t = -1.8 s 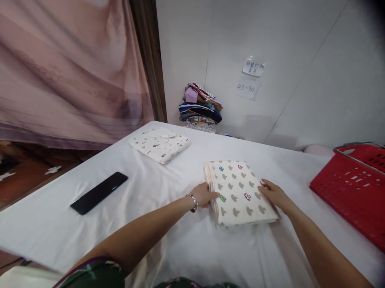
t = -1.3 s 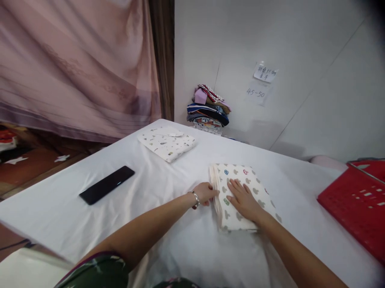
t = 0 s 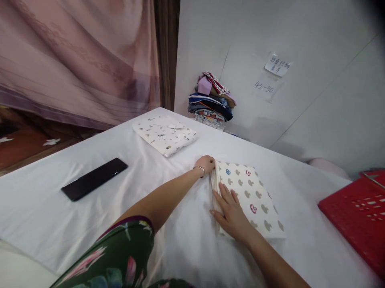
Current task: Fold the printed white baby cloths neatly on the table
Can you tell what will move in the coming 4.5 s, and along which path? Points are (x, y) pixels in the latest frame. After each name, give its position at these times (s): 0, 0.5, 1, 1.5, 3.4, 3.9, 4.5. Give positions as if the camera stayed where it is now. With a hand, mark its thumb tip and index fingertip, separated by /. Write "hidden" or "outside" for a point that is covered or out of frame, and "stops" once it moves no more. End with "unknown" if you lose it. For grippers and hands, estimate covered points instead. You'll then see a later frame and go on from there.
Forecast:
left hand: (215, 164)/(216, 164) (214, 166)/(214, 165) (212, 166)/(213, 165) (231, 181)/(231, 172) (219, 172)/(207, 159) (221, 196)/(211, 178) unknown
right hand: (213, 211)/(212, 191) (208, 224)/(209, 200) (208, 226)/(208, 202) (205, 228)/(206, 202) (261, 194)/(258, 192) (270, 217)/(263, 207) (273, 221)/(267, 210)

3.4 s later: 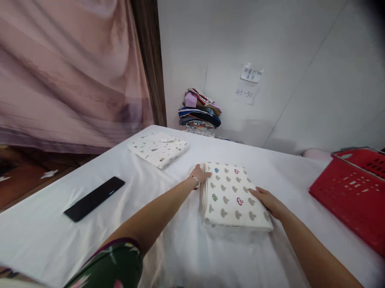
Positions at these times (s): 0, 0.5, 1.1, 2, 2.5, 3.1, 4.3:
folded white mushroom-print baby cloth: (232, 194) (232, 194) (233, 195) (219, 206) (220, 205) (220, 206) (208, 211)
left hand: (211, 175)/(199, 165) (214, 197)/(204, 181) unknown
right hand: (250, 189)/(250, 188) (259, 208)/(255, 201) (262, 211)/(259, 202) (231, 200)/(232, 185) (220, 192)/(223, 180) (209, 178)/(210, 169) (232, 226)/(234, 216)

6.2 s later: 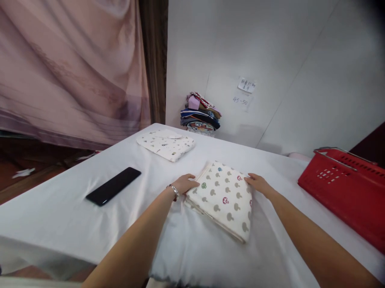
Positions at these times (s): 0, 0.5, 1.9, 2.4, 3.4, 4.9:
folded white mushroom-print baby cloth: (221, 196) (222, 194) (224, 165) (222, 164) (223, 164) (216, 168)
left hand: (199, 184)/(195, 178) (197, 179)/(194, 172) (196, 163)/(196, 164) (196, 161)/(198, 163) (194, 158)/(195, 158) (199, 161)/(199, 159)
right hand: (245, 177)/(247, 174) (244, 170)/(242, 166) (204, 169)/(204, 164) (207, 165)/(205, 164) (204, 166)/(202, 166) (218, 153)/(218, 149)

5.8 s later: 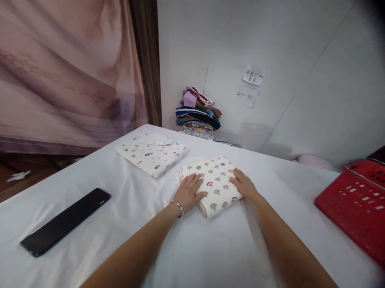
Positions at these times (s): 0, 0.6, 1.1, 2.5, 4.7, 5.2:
folded white mushroom-print baby cloth: (213, 184) (214, 184) (217, 184) (242, 196) (243, 201) (244, 200)
left hand: (204, 193)/(203, 180) (204, 192)/(204, 180) (205, 191)/(205, 180) (211, 200)/(214, 195) (224, 185)/(214, 181) (227, 186)/(220, 186)

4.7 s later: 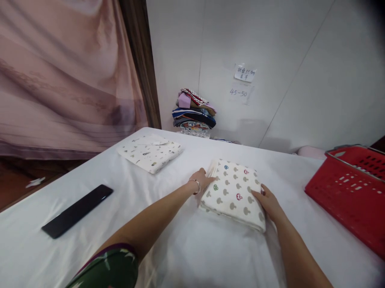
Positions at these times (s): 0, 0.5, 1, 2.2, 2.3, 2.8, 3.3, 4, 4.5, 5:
left hand: (214, 178)/(206, 175) (218, 178)/(212, 179) (217, 177)/(214, 177) (215, 175)/(213, 175) stops

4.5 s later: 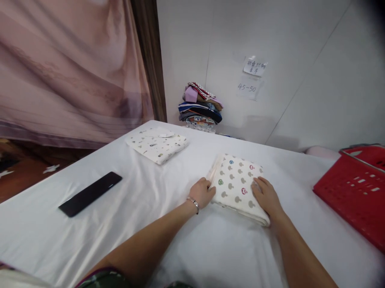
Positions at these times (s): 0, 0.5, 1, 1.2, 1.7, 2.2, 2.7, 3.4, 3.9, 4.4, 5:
left hand: (213, 187)/(209, 194) (219, 191)/(213, 192) (215, 187)/(209, 192) (216, 187)/(210, 185) (217, 185)/(212, 184) (214, 186)/(212, 187) (215, 183)/(214, 182) (214, 181)/(212, 181) (216, 180)/(213, 177) (217, 182)/(214, 177) (214, 178)/(212, 175)

